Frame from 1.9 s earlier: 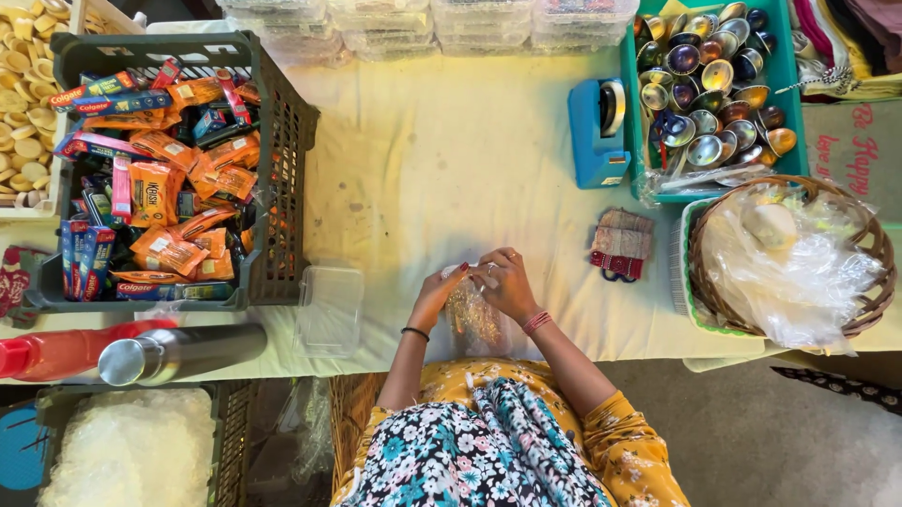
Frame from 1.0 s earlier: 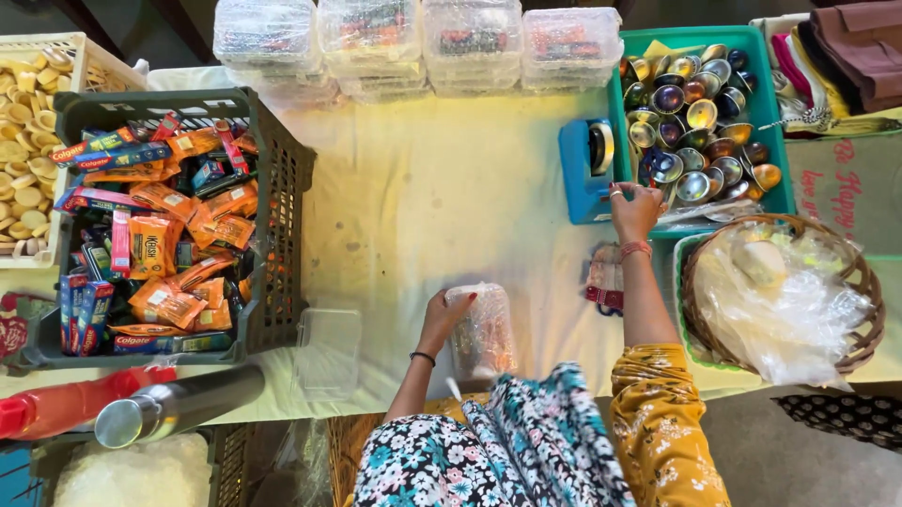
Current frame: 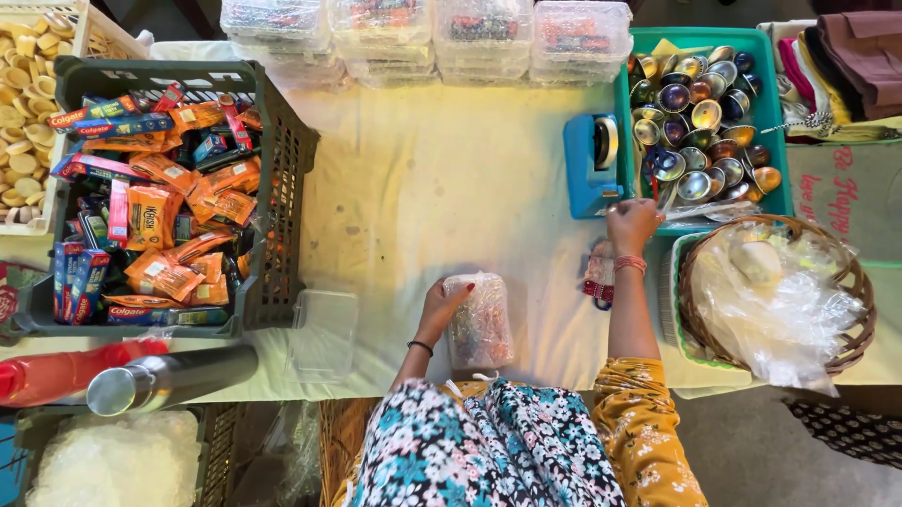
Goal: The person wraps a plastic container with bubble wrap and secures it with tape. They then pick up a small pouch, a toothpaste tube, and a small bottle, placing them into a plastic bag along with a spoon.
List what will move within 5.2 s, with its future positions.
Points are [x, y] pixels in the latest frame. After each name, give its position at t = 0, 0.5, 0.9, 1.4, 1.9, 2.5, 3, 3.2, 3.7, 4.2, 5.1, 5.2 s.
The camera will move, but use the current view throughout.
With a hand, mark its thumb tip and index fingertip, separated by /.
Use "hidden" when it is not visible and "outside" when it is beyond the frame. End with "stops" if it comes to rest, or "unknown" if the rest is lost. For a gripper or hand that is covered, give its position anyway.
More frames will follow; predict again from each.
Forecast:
bubble-wrapped plastic container: [479, 323] [476, 321] [476, 321] [477, 324] [478, 323] [480, 265] [477, 273] [469, 271] [488, 236] [581, 70] [586, 27] [586, 27]
left hand: [470, 287]/[465, 280] [468, 287]/[463, 280] [463, 283]/[460, 277] [462, 283]/[460, 277] [459, 283]/[456, 276] [481, 284]/[463, 263] [468, 297]/[448, 272] [446, 300]/[419, 273] [447, 296]/[427, 272] [449, 298]/[427, 274] stops
right hand: [610, 204]/[615, 206] [495, 278]/[490, 275] [477, 283]/[474, 277] [472, 281]/[480, 277] [477, 290]/[503, 274] [528, 262]/[508, 265] [506, 275]/[524, 255] [483, 292]/[506, 251] [490, 272]/[493, 236] [579, 113]/[588, 89] [501, 241]/[504, 215] [498, 279]/[500, 257]

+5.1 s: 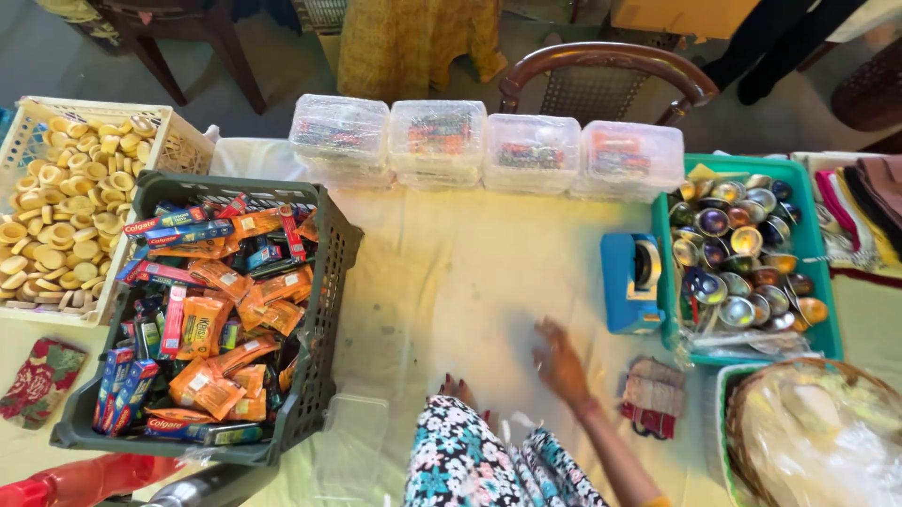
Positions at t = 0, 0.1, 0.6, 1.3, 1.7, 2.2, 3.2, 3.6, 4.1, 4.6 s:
small blue toothpaste tube: hidden hidden hidden hidden hidden hidden hidden hidden [317, 374] [487, 415]
left hand: [484, 416]/[459, 385] [483, 415]/[458, 386] [478, 435]/[458, 400] [290, 352]/[280, 337] [279, 331]/[258, 318] [280, 323]/[233, 309] [262, 272]/[249, 274] [303, 271]/[286, 259] [303, 290]/[307, 302] [479, 355]/[465, 350]
right hand: [538, 351]/[541, 326] [533, 391]/[536, 369] [533, 421]/[538, 401] [536, 445]/[541, 419] [537, 449]/[538, 422] [542, 442]/[545, 422] [549, 430]/[551, 422] [551, 426]/[552, 421] [558, 416]/[559, 412] [672, 321]/[688, 312]

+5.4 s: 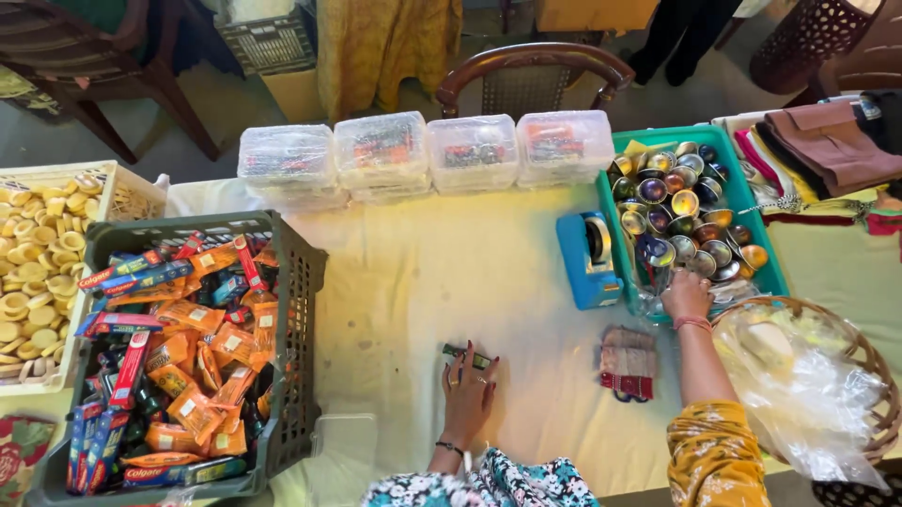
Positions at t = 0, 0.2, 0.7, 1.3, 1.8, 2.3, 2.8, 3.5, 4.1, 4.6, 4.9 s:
small dark green bottle: [467, 355] [459, 362] [428, 380] stops
small blue toothpaste tube: [448, 416] [440, 417] [423, 419] stops
small shiny metal cup: hidden [663, 298] [488, 399] [481, 400] [487, 382] hidden hidden hidden [474, 357] hidden hidden
red and beige cloth pouch: [627, 362] [627, 362] [627, 362] [620, 364] [504, 384] [502, 385] [486, 377] [490, 376] [482, 374] [497, 360] [493, 367]
left hand: [491, 386]/[496, 361] [475, 387]/[485, 368] [470, 374]/[496, 381] [470, 379]/[491, 380] [485, 363]/[503, 357] [502, 370]/[497, 346] [514, 378]/[502, 355] [472, 360]/[501, 344] [464, 357]/[471, 348] [473, 359]/[478, 340] [474, 360]/[481, 344]
right hand: [668, 285]/[676, 269] [656, 308]/[653, 293] [515, 405]/[519, 378] [613, 385]/[606, 373] [488, 427]/[489, 392] [465, 418]/[459, 378] [478, 384]/[468, 355] [482, 388]/[494, 346] [489, 400]/[479, 380] [500, 375]/[496, 362] [498, 384]/[494, 370]

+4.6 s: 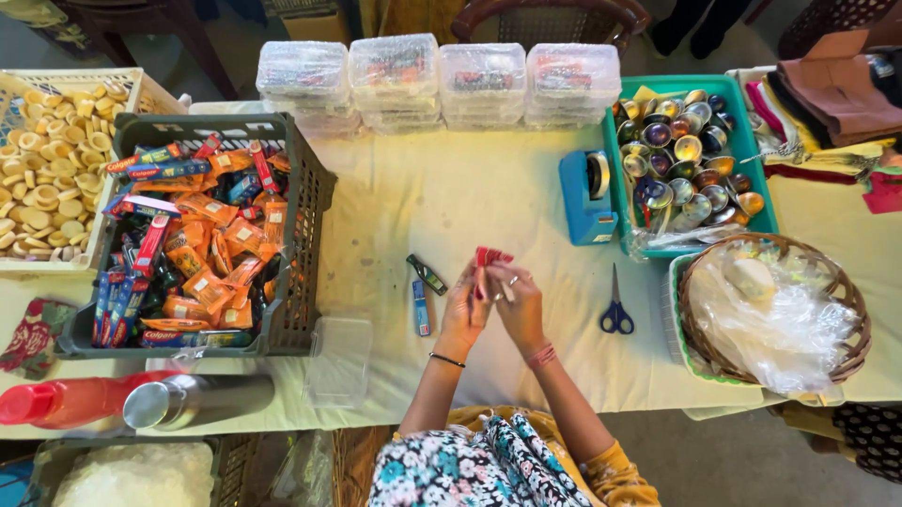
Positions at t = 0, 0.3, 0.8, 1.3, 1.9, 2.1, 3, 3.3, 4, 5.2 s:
red and beige cloth pouch: [492, 270] [488, 275] [482, 277] [477, 277] [494, 280] [495, 272] [491, 283] [499, 285] [493, 290] [475, 285]
left hand: [470, 275]/[477, 259] [471, 278]/[479, 264] [474, 282]/[489, 272] [474, 284]/[484, 268] [471, 275]/[477, 259] [473, 275]/[481, 263] [484, 286]/[476, 274] [494, 300]/[497, 281] [486, 300]/[484, 280] [495, 304]/[491, 295]
right hand: [494, 280]/[490, 266] [491, 286]/[488, 273] [476, 298]/[470, 278] [479, 289]/[474, 262] [503, 276]/[498, 261] [507, 271]/[502, 263] [507, 278]/[505, 280] [511, 276]/[509, 278] [507, 285]/[505, 286] [486, 299]/[483, 275]

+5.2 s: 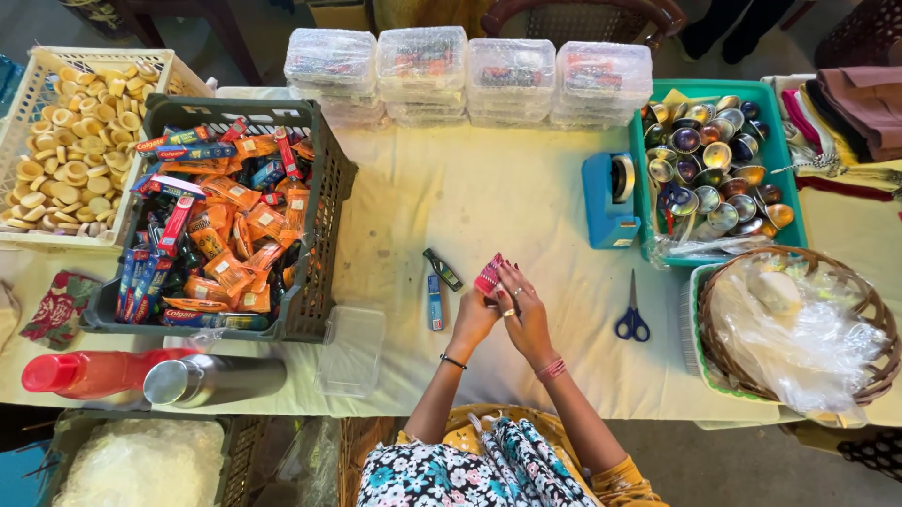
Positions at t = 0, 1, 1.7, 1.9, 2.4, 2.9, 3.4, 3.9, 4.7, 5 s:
small shiny metal cup: hidden [489, 299] [494, 290] [501, 296] [507, 296] [507, 289] [489, 295] [504, 298] [510, 305] [511, 307]
red and beige cloth pouch: [492, 280] [485, 284] [503, 287] [510, 294] [517, 288] [524, 289] [493, 281] [521, 298] [529, 298] [507, 299]
left hand: [509, 301]/[505, 292] [499, 297]/[495, 285] [507, 300]/[496, 271] [510, 305]/[501, 280] [513, 307]/[507, 281] [512, 304]/[502, 272] [501, 296]/[494, 282] [514, 309]/[510, 280] [523, 301]/[521, 273] [495, 286]/[505, 268]
right hand: [501, 295]/[499, 271] [499, 303]/[496, 279] [511, 292]/[504, 283] [513, 291]/[505, 286] [517, 288]/[508, 292] [524, 293]/[514, 288] [504, 288]/[501, 266] [528, 290]/[516, 289] [528, 291]/[517, 284] [510, 304]/[504, 292]

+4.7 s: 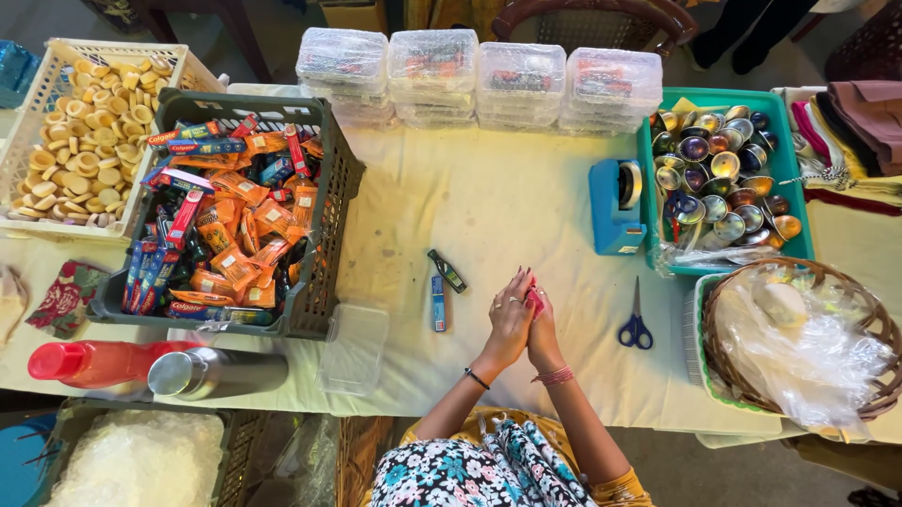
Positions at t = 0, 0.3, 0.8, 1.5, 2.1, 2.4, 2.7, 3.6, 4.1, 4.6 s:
red and beige cloth pouch: [534, 300] [513, 299] [520, 290] [512, 295] [500, 307] [506, 304] [495, 299] [491, 289] [512, 274] [489, 295]
left hand: [529, 301]/[528, 274] [501, 286]/[512, 269] [498, 292]/[500, 269] [511, 295]/[497, 262] [476, 285]/[485, 270] [462, 290]/[498, 284] [491, 297]/[502, 291] [501, 297]/[506, 278] [495, 290]/[498, 277] [491, 290]/[502, 277]
right hand: [534, 292]/[523, 285] [516, 304]/[510, 293] [519, 293]/[520, 286] [516, 303]/[506, 295] [501, 308]/[492, 301] [523, 294]/[515, 292] [503, 305]/[500, 286] [500, 293]/[502, 261] [515, 283]/[514, 252] [495, 298]/[496, 266]

